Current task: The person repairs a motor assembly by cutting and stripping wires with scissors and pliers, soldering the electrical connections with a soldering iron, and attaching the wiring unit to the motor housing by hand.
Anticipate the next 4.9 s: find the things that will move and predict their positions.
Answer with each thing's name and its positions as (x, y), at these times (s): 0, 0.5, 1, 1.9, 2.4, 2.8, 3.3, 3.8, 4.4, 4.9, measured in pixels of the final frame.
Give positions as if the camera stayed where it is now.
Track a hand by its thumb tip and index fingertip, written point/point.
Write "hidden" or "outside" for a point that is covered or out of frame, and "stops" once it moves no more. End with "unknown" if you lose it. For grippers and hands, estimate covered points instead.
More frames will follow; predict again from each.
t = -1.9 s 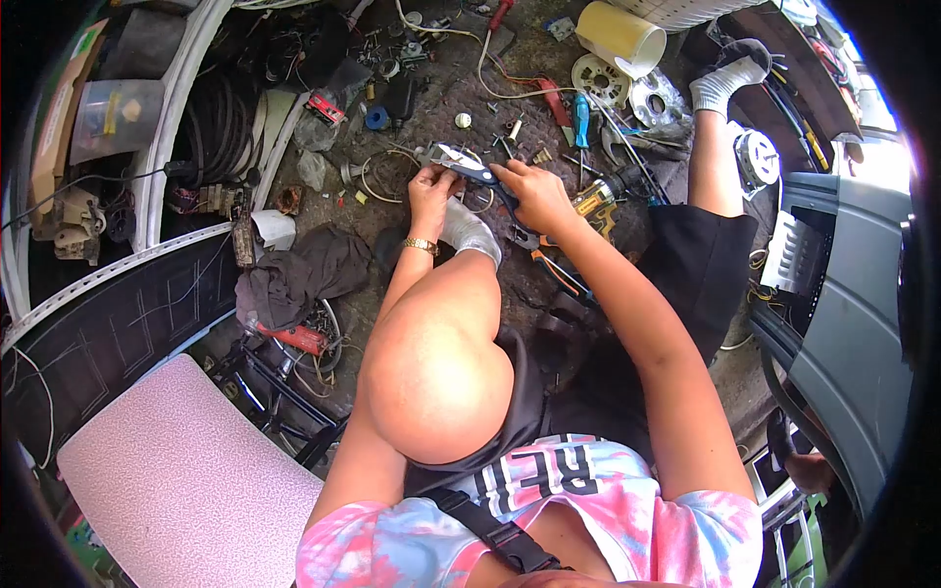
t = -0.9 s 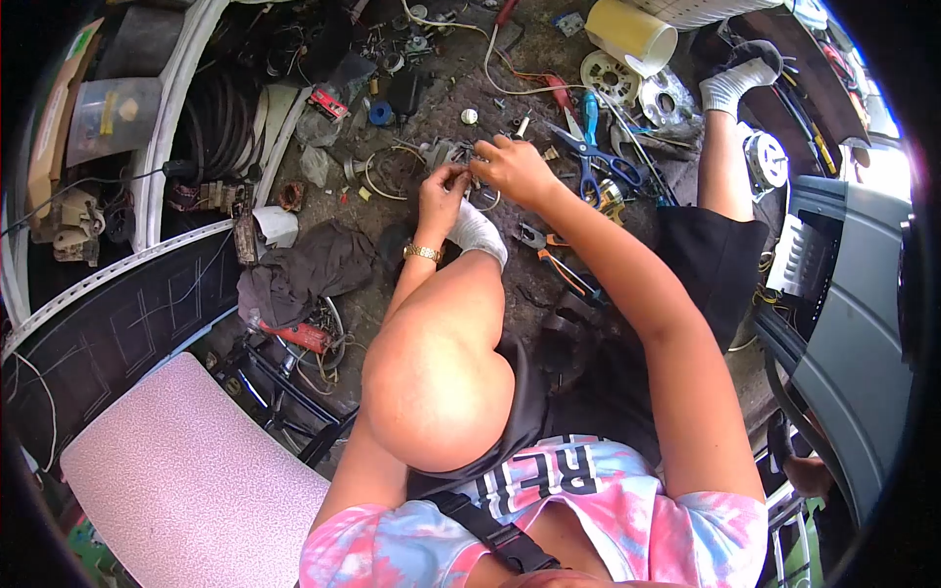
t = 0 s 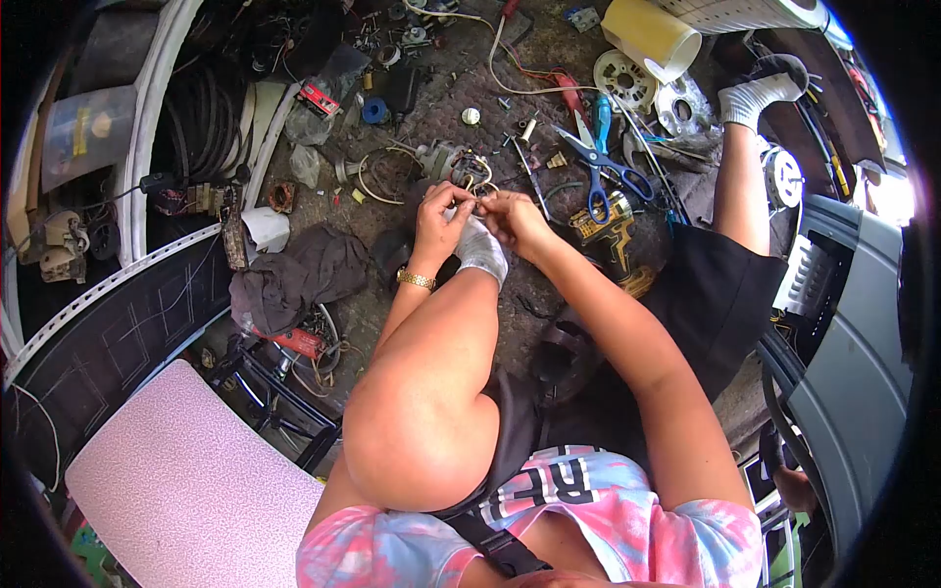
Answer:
left hand: (473, 204)/(468, 201) (455, 180)/(458, 180) (450, 163)/(443, 164) (434, 170)/(431, 173) (445, 154)/(438, 152) (449, 153)/(442, 148) (440, 162)/(437, 154) (448, 160)/(449, 154) (451, 160)/(449, 155) (442, 161)/(443, 155)
right hand: (484, 200)/(483, 209) (476, 193)/(481, 184) (470, 179)/(478, 169) (459, 173)/(459, 163) (464, 167)/(469, 155) (464, 170)/(467, 161) (523, 7)/(538, 16) (470, 154)/(476, 154) (461, 158)/(474, 161) (508, 69)/(514, 75)

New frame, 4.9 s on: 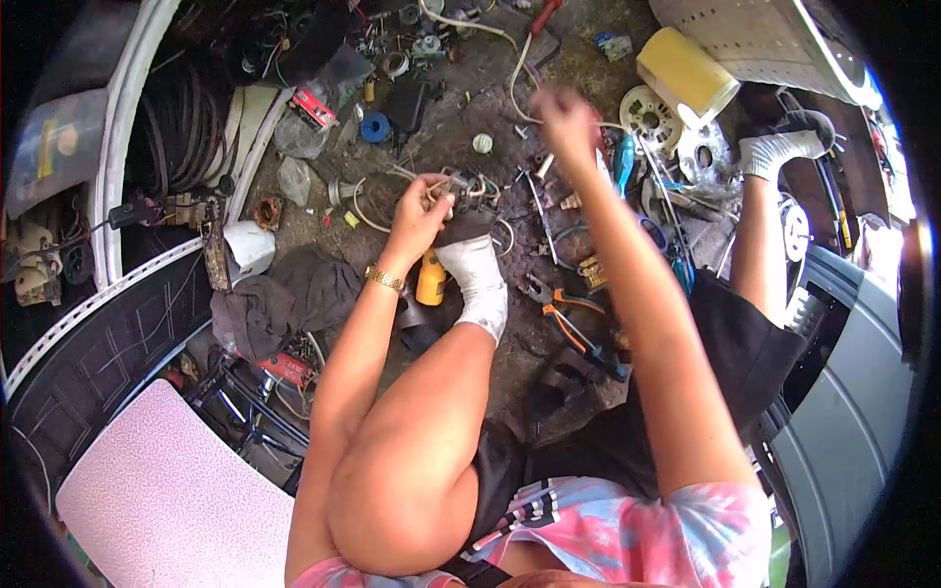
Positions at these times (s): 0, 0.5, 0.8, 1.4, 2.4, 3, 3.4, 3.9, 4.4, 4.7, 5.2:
red-handled soldering iron: (544, 15) (580, 11) (596, 134) (549, 218) (538, 215) (528, 216) (529, 216) (527, 218) (531, 213) stops
small motor assembly with wires: (466, 190) (466, 189) (467, 190) (477, 197) stops
right hand: (532, 98)/(536, 104) (565, 16)/(577, 18) (614, 167)/(611, 136) (570, 235)/(565, 223) (557, 233)/(552, 216) (546, 228)/(538, 226) (548, 228)/(534, 225) (545, 229)/(535, 223) (557, 226)/(542, 219) (555, 228)/(544, 223) (556, 229)/(551, 216)

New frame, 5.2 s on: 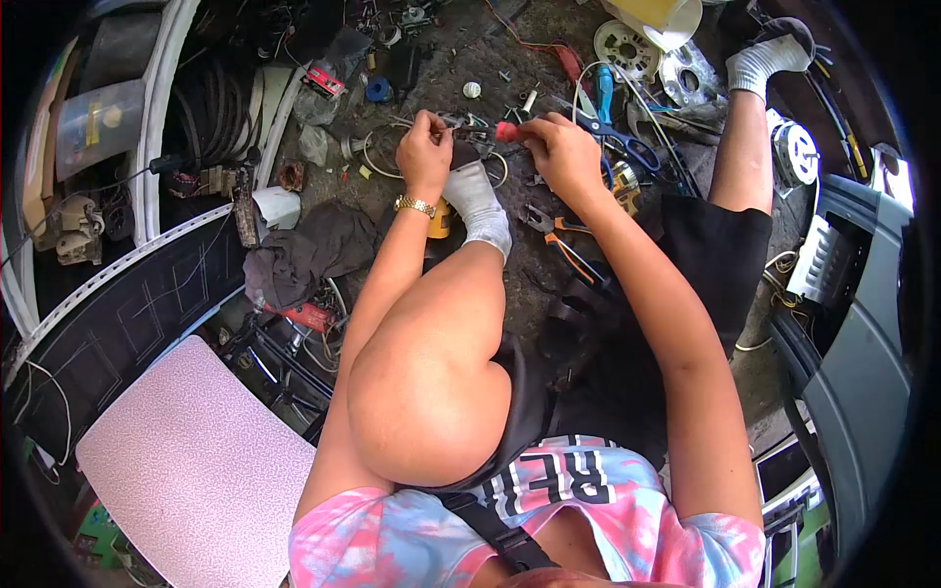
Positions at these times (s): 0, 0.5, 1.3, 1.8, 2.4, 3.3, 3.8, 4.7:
red-handled soldering iron: (509, 132) (518, 119) (536, 87) (551, 26) (539, 19) (512, 30) stops
right hand: (530, 142)/(524, 131) (537, 134)/(534, 122) (550, 104)/(553, 95) (544, 49)/(547, 39) (529, 43)/(540, 29) (467, 133)/(467, 132) stops

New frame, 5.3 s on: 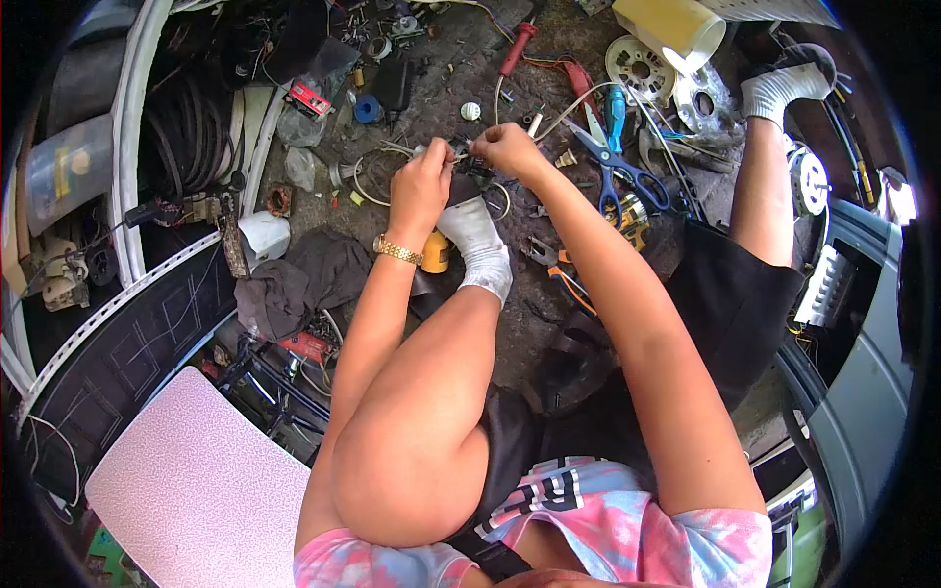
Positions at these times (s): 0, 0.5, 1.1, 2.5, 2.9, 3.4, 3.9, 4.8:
red-handled soldering iron: (518, 47) (518, 47) (518, 47) (582, 7) (561, 128) (531, 155) (527, 148) (525, 143)
left hand: (449, 162)/(443, 154) (449, 161)/(445, 155) (448, 163)/(442, 156) (390, 151)/(399, 143) (426, 129)/(420, 130) (445, 149)/(442, 140) stops
right hand: (470, 152)/(474, 149) (463, 158)/(478, 131) (465, 156)/(472, 123) (565, 20)/(585, 9) (575, 142)/(569, 123) (543, 161)/(539, 149) (546, 156)/(537, 146) (544, 145)/(531, 138)

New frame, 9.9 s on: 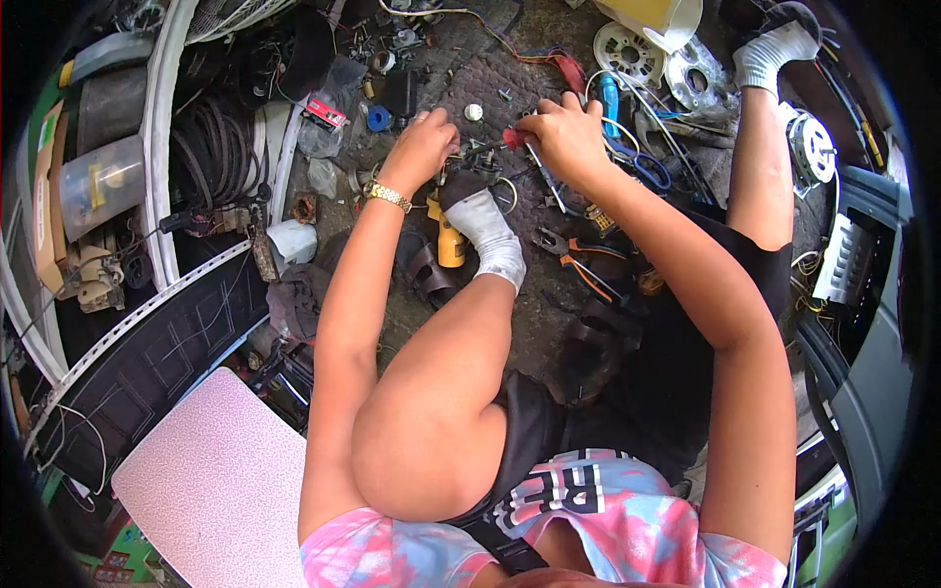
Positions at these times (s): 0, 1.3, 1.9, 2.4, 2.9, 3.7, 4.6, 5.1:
left hand: (453, 148)/(451, 139) (448, 158)/(435, 135) stops

